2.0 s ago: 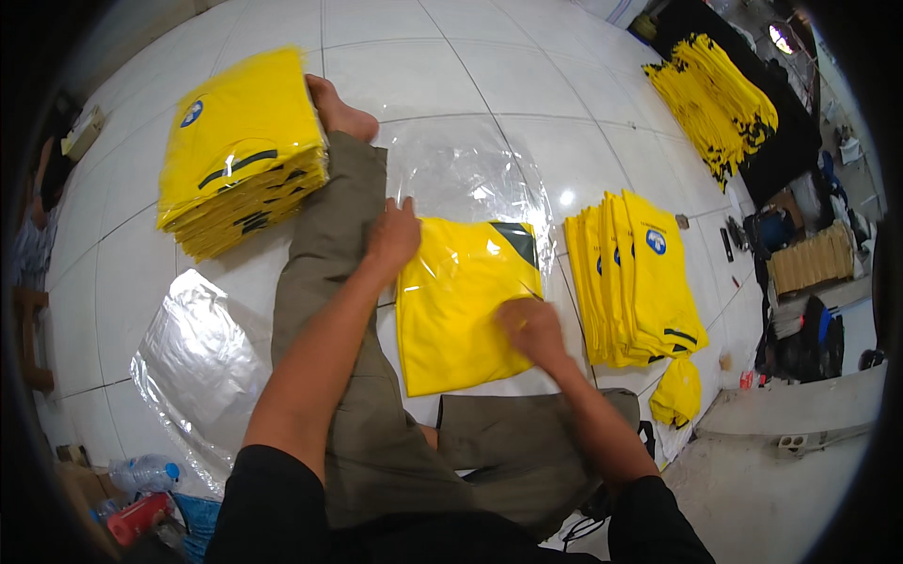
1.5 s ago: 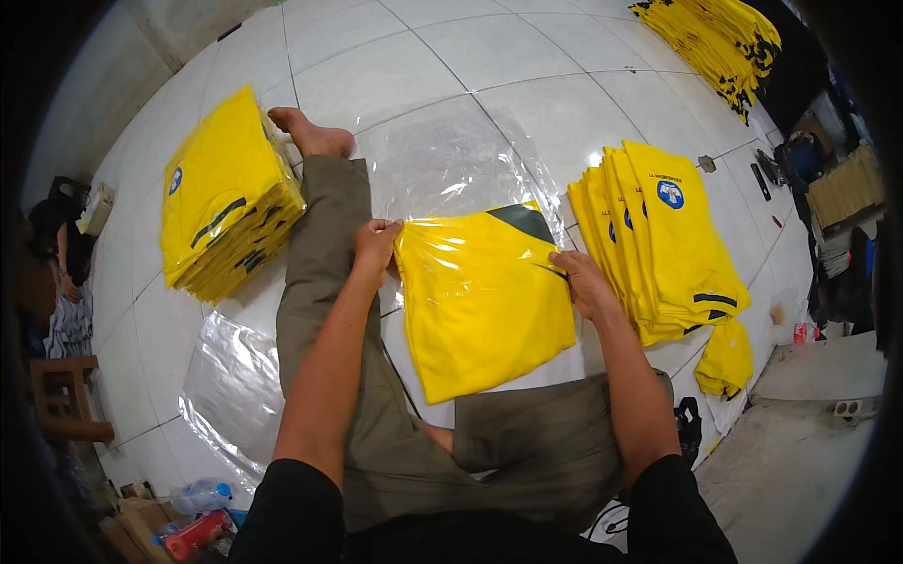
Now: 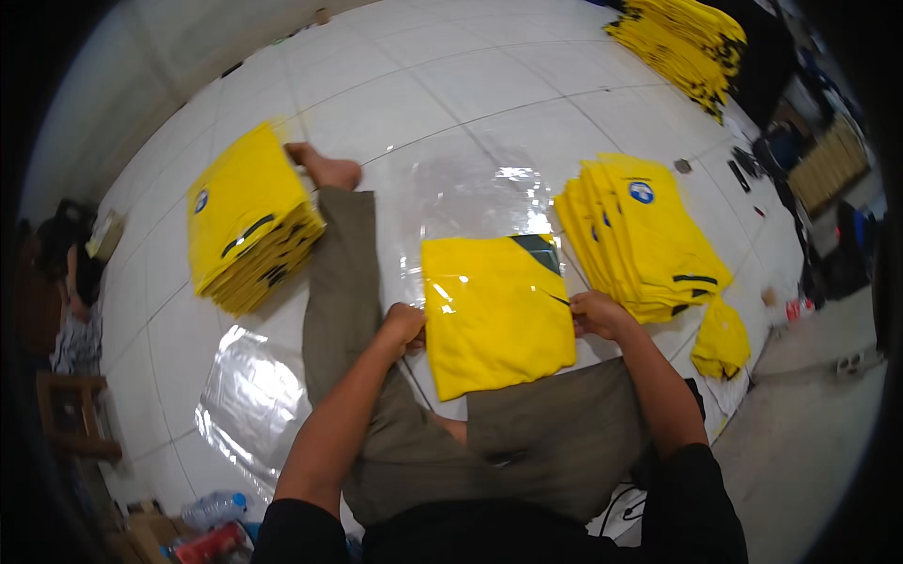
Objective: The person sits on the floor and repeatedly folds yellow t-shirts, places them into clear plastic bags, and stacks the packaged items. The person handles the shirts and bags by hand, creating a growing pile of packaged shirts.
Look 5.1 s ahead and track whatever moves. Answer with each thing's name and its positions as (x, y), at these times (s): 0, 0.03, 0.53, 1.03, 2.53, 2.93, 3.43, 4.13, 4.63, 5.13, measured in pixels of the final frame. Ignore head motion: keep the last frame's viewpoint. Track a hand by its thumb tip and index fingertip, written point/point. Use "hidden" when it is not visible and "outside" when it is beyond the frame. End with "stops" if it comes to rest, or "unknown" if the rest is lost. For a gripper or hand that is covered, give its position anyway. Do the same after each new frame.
folded yellow t-shirt: (497, 313) (493, 314) (506, 315) (497, 311) (484, 256) (481, 307) (455, 288) (455, 288) (455, 288) (450, 282)
clear plastic bag: (483, 247) (482, 251) (501, 261) (489, 259) (484, 249) (481, 301) (456, 283) (456, 283) (456, 283) (448, 279)
left hand: (434, 312)/(434, 324) (427, 314)/(428, 324) (420, 337)/(419, 345) (439, 303)/(438, 312) (437, 311)/(426, 308) (456, 347)/(453, 302) (469, 340)/(462, 300) (474, 334)/(460, 288) (464, 327)/(444, 279) (465, 335)/(438, 288)
right hand: (571, 308)/(564, 312) (566, 309)/(559, 313) (564, 342)/(569, 342) (557, 290)/(551, 297) (540, 306)/(536, 312) (507, 259)/(519, 235) (443, 247)/(450, 216) (507, 254)/(515, 229) (488, 288)/(488, 250) (511, 279)/(524, 238)

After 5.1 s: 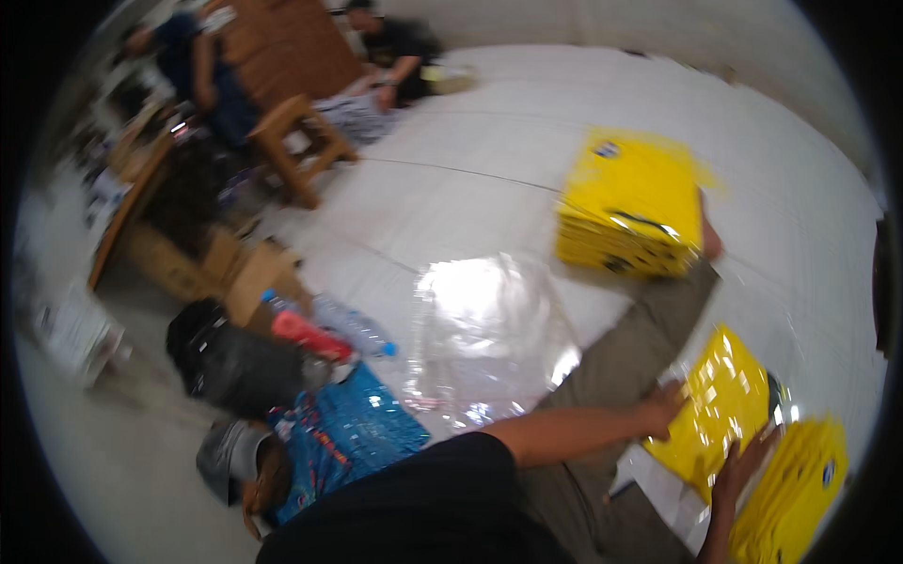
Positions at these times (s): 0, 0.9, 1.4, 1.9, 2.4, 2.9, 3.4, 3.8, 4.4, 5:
folded yellow t-shirt: (717, 409) (747, 405) (752, 407) (743, 403) stops
clear plastic bag: (720, 406) (754, 405) (765, 411) (754, 408) (754, 411) (755, 418) (743, 405) (748, 410) stops
left hand: (668, 445)/(690, 396) (681, 446)/(688, 439) (705, 439)/(708, 437) (684, 441)/(683, 440) (677, 432)/(678, 430) (657, 434)/(664, 424) (669, 412)/(665, 396) (670, 414)/(673, 394) (690, 443)/(692, 439) (688, 442)/(687, 441)
right hand: (736, 445)/(768, 428) (741, 483)/(746, 477) (726, 484)/(730, 479) (725, 491)/(727, 490) (732, 497)/(733, 496) (750, 463)/(770, 450) (714, 440)/(751, 426) (756, 436)/(779, 426) (708, 489)/(715, 483) (715, 492)/(718, 488)

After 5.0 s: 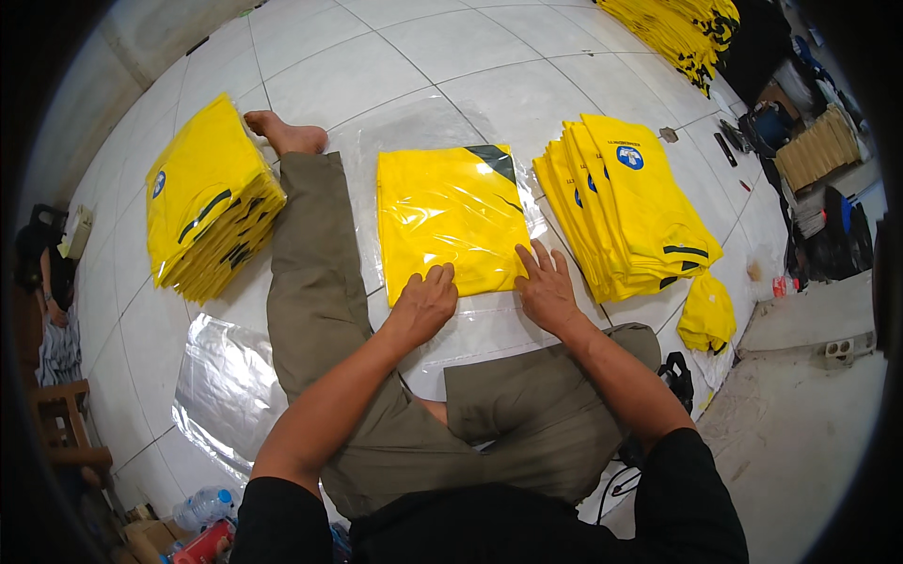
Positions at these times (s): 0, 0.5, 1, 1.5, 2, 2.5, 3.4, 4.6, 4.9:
folded yellow t-shirt: (450, 221) (449, 220) (444, 223) (444, 223) (455, 227) (460, 235) (453, 207) stops
left hand: (444, 296)/(442, 297) (435, 301)/(435, 293) (382, 304)/(382, 289) (383, 284)/(370, 272) (395, 277)/(378, 275) (415, 279)/(413, 282) (405, 260)/(412, 273) (398, 284)/(403, 288) (400, 284)/(404, 288)
right hand: (527, 289)/(525, 283) (537, 290)/(532, 289) (466, 247)/(481, 201) (427, 280)/(427, 248) (522, 248)/(527, 249) (524, 253)/(522, 257) (476, 276)/(496, 225) (413, 296)/(406, 291) (408, 300)/(409, 290)

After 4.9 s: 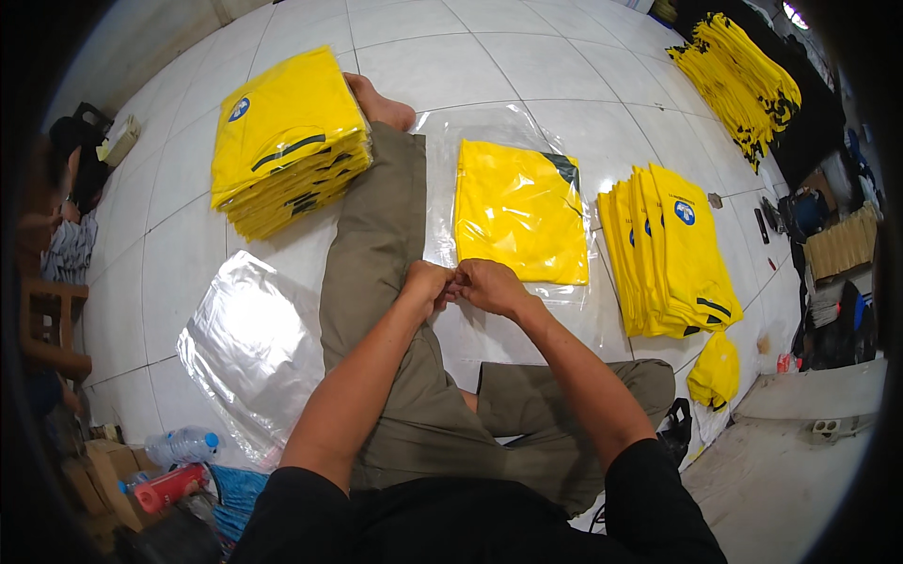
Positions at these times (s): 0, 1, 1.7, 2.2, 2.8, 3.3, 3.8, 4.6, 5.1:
left hand: (455, 274)/(458, 279) (449, 276)/(450, 279) (482, 282)/(481, 277) (486, 278)/(490, 275) (465, 279)/(466, 278) (450, 270)/(440, 254) (451, 255)/(442, 261) (458, 256)/(454, 267) (442, 279)/(450, 275)
right hand: (460, 290)/(463, 281) (764, 431)/(771, 432) (590, 287)/(592, 285) (575, 286)/(574, 278) (575, 290)/(572, 287) (578, 272)/(579, 271) (575, 264)/(566, 271) (581, 259)/(579, 266) (581, 291)/(579, 285)

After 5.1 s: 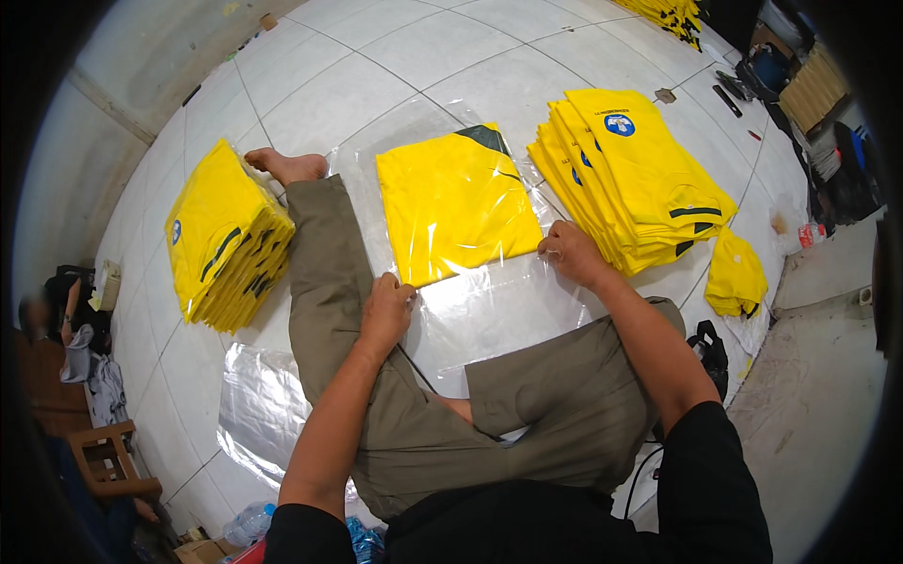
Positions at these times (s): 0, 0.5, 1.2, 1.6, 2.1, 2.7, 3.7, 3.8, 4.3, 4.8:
folded yellow t-shirt: (456, 204) (451, 209) (452, 215) (448, 204) (448, 204) (446, 198) (138, 243) (154, 241) (200, 222) (205, 211)
clear plastic bag: (456, 204) (451, 209) (452, 215) (448, 204) (449, 205) (446, 198) (139, 243) (155, 240) (201, 222) (205, 211)
left hand: (401, 301)/(406, 294) (394, 291)/(394, 289) (395, 291)/(384, 294) (434, 284)/(421, 249) (460, 295)/(448, 253) (494, 246)/(491, 242) (83, 180)/(96, 173) (101, 171)/(106, 160) (205, 259)/(179, 247) (200, 251)/(191, 238)
right hand: (548, 253)/(542, 248) (543, 245)/(542, 247) (548, 245)/(554, 244) (507, 253)/(522, 214) (515, 236)/(533, 193) (551, 204)/(548, 193) (523, 268)/(526, 241) stops

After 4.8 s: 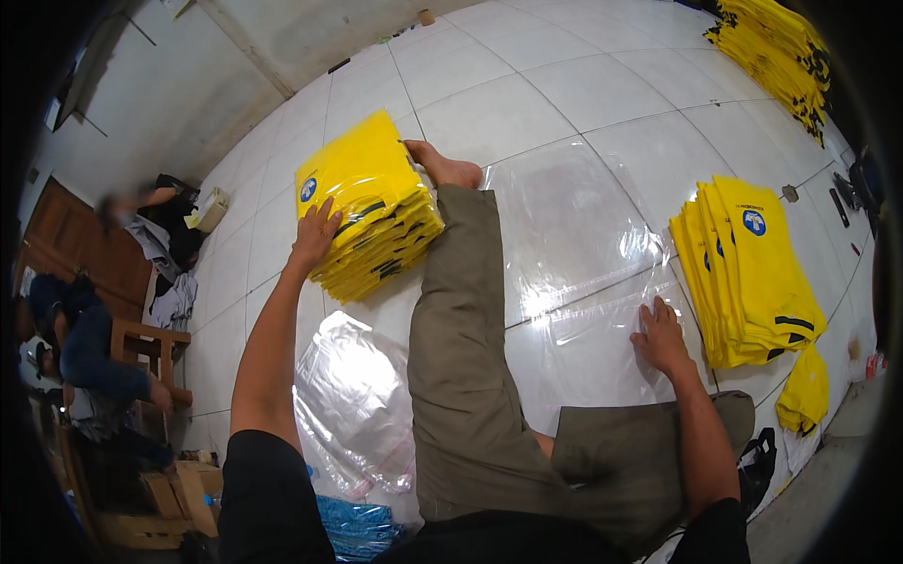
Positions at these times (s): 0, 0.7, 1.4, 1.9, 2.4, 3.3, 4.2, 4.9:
clear plastic bag: (576, 237) (576, 237) (576, 237) (582, 261) (591, 267) (596, 271) (594, 283) (594, 283)
folded yellow t-shirt: (768, 257) (768, 257) (768, 257) (768, 257) (768, 257) (771, 271) (782, 252) (739, 209)
left hand: (339, 215)/(330, 199) (481, 254)/(476, 207) (561, 291)/(559, 263) (570, 337)/(579, 315) (584, 309)/(590, 286) (739, 318)/(743, 305) (777, 248)/(785, 238) (685, 91)/(690, 98)
right hand: (636, 339)/(646, 307) (613, 344)/(631, 304) (611, 332)/(630, 295) (658, 315)/(659, 304) (686, 280)/(686, 273) (634, 287)/(632, 277) (803, 323)/(816, 308) (838, 284)/(838, 265)

